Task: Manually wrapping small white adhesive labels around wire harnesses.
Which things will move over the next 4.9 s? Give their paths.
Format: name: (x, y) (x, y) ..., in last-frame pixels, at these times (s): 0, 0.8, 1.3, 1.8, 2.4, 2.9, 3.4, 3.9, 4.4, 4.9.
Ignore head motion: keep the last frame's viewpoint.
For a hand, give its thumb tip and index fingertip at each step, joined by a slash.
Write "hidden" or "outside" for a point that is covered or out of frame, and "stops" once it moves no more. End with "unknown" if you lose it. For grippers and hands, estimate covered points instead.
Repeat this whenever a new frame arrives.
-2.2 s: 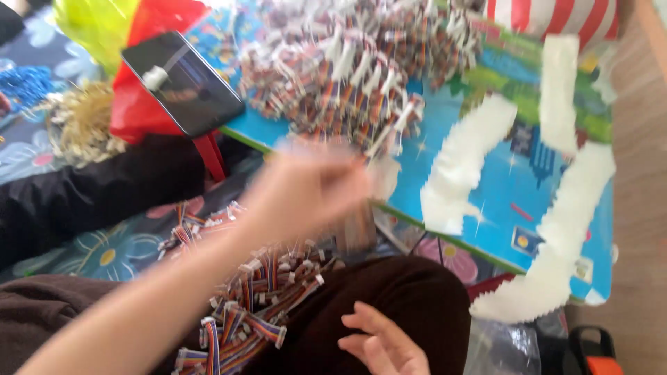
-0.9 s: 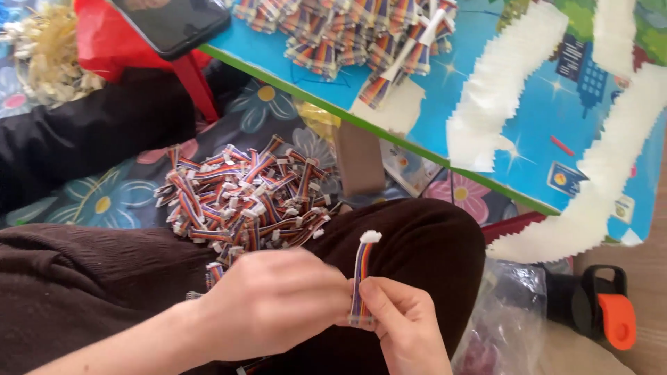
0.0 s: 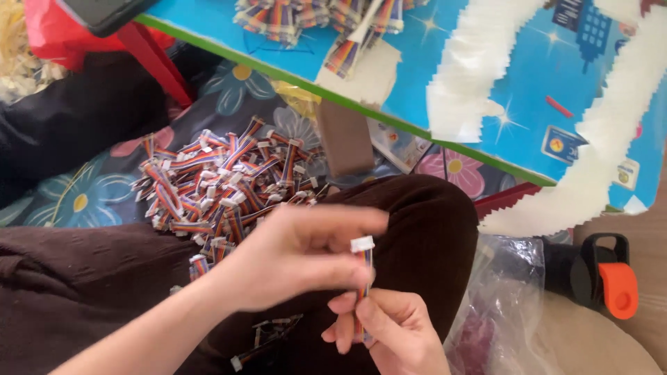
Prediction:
multicolored wire harness: (364, 290) (560, 283) (564, 284) (576, 298) (485, 310) (474, 308) (434, 289) (427, 283) (399, 316) (391, 318)
small white adhesive label: hidden (530, 277) (552, 275) (500, 285) (442, 295) (429, 294) (420, 298) (413, 290) (402, 295) (391, 317)
left hand: (358, 277)/(379, 231) (529, 258)/(537, 251) (532, 263)/(545, 259) outside (428, 335)/(442, 293) (417, 288)/(421, 285) (434, 300)/(419, 307) (434, 293)/(418, 303) (391, 315)/(392, 324) (383, 334)/(383, 328)
right hand: (365, 305)/(335, 309) (558, 295)/(539, 296) (562, 300)/(549, 294) (563, 317)/(557, 313) (486, 328)/(474, 328) (476, 327)/(461, 330) (429, 312)/(417, 291) (429, 320)/(429, 306) (395, 332)/(405, 327) (398, 333)/(391, 319)

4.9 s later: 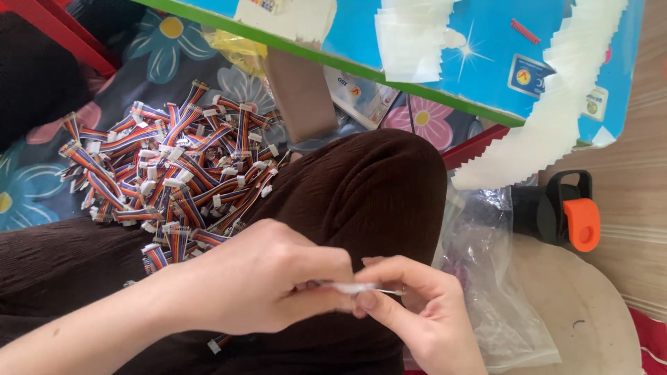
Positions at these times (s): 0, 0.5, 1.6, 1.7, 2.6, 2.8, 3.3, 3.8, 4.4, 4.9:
multicolored wire harness: (352, 289) (343, 287) outside outside hidden hidden hidden hidden hidden hidden
small white adhesive label: (352, 288) (340, 287) outside outside hidden hidden hidden hidden hidden hidden
multicolored wire harness: hidden hidden hidden hidden (306, 270) (337, 262) (349, 266) (530, 217) (543, 227) (545, 225)
left hand: (340, 309)/(338, 302) (329, 294)/(330, 287) (236, 36)/(231, 67) outside (300, 314)/(309, 281) (315, 325)/(321, 258) (352, 267)/(366, 255) (426, 261)/(431, 230) (515, 201)/(522, 194) (514, 199)/(523, 192)
right hand: (364, 302)/(356, 288) (355, 302)/(353, 289) (350, 271)/(331, 248) (350, 262)/(334, 245) (337, 259)/(312, 266) (347, 260)/(325, 260) (358, 273)/(327, 296) (514, 233)/(509, 233) (546, 241)/(533, 243) (549, 240)/(536, 240)

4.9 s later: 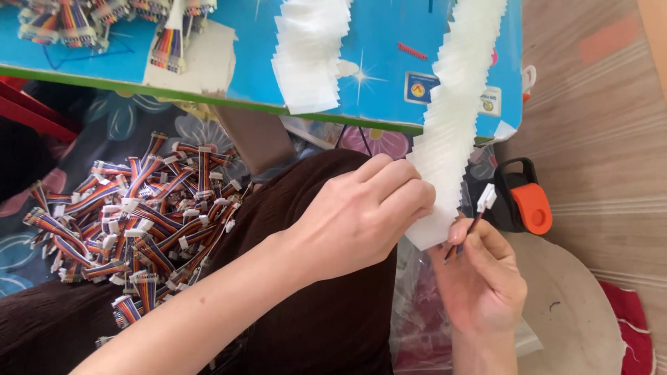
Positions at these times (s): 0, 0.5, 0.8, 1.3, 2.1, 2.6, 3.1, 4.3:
multicolored wire harness: (471, 225) (481, 227) (487, 227) (432, 278) (343, 273) (332, 272) (325, 280) (298, 320)
small white adhesive label: (427, 231) (431, 237) (437, 232) (355, 301) (330, 288) (320, 284) (310, 285) (302, 313)
left hand: (421, 209)/(423, 202) (426, 209)/(426, 202) (423, 219)/(435, 195) (348, 306)/(337, 288) (327, 287)/(301, 309) (309, 261)/(313, 249) (295, 261)/(305, 239) (253, 337)/(255, 339)
right hand: (477, 239)/(463, 242) (484, 241)/(470, 242) (486, 245)/(473, 246) (437, 288)/(426, 295) (341, 303)/(327, 277) (339, 309)/(339, 292) (337, 306)/(335, 303) (299, 338)/(309, 340)

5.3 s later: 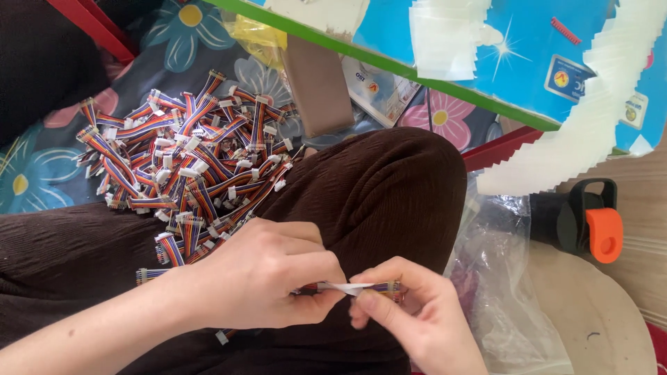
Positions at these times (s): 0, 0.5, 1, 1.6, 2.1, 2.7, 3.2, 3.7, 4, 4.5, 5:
multicolored wire harness: (349, 288) (351, 290) (344, 298) outside outside stops
small white adhesive label: (349, 288) (351, 289) (344, 298) outside outside stops
multicolored wire harness: hidden hidden hidden hidden hidden (223, 190) (309, 245) (504, 213) (558, 211) (566, 217) (584, 235)
small white adhesive label: hidden hidden hidden hidden hidden hidden hidden hidden (541, 211) (546, 212) (515, 307)
left hand: (332, 290)/(327, 288) (336, 295)/(335, 288) (331, 298)/(324, 296) outside (202, 153)/(186, 155) (213, 160)/(223, 140) (290, 231)/(309, 191) (406, 235)/(421, 209) (535, 193)/(557, 179) (537, 192)/(546, 187) (485, 317)/(489, 312)
right hand: (361, 306)/(357, 289) (364, 304)/(357, 291) (352, 306)/(347, 295) (361, 247)/(368, 225) (363, 240)/(362, 228) (338, 236)/(329, 216) (321, 263)/(292, 266) (476, 238)/(468, 235) (551, 229)/(539, 225) (560, 238)/(552, 228) (577, 251)/(563, 246)

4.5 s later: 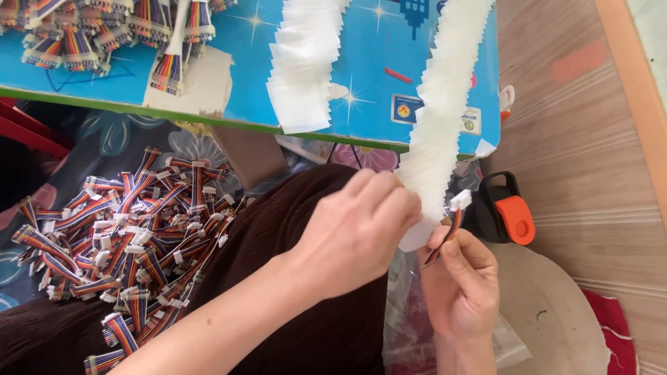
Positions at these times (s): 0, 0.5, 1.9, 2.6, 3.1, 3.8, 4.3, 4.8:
multicolored wire harness: (451, 230) (477, 241) (316, 276) (295, 309) (292, 316) (287, 321) (297, 277) hidden
small white adhesive label: (416, 235) (401, 331) (304, 285) (296, 301) (292, 315) (287, 321) (297, 277) hidden
left hand: (408, 218)/(408, 213) (377, 346)/(377, 341) (309, 286)/(290, 302) (276, 324)/(259, 327) (260, 325)/(252, 328) (267, 332)/(267, 321) (240, 292)/(242, 298) (141, 243)/(140, 237)
right hand: (452, 250)/(441, 243) (476, 257)/(462, 255) (331, 302)/(329, 290) (307, 326)/(320, 322) (310, 331)/(307, 314) (302, 327)/(296, 319) (321, 316)/(307, 319) unknown

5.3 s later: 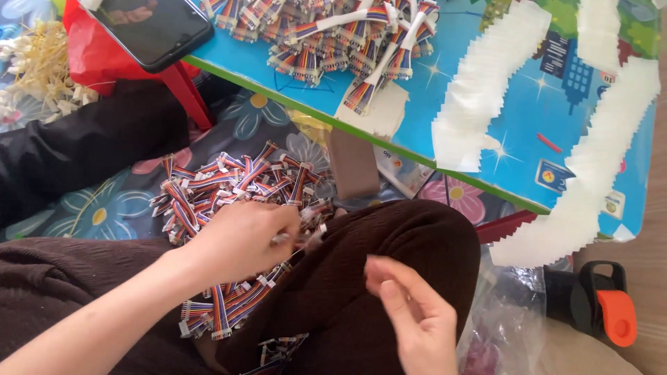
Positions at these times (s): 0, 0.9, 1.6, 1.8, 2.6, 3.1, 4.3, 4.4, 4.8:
multicolored wire harness: (297, 231) (390, 309) (572, 291) (575, 295) (474, 322) (439, 302) (393, 314) (393, 317) (407, 323)
small white adhesive label: hidden hidden (543, 278) (541, 287) (449, 311) (429, 313) (405, 300) (401, 303) (407, 323)
left hand: (288, 262)/(291, 249) (391, 313)/(383, 312) (538, 259)/(552, 255) (525, 271)/(542, 260) (445, 318)/(452, 279) (439, 316)/(425, 318) (386, 349)/(388, 340) (385, 341)/(388, 337) (398, 328)/(406, 324)

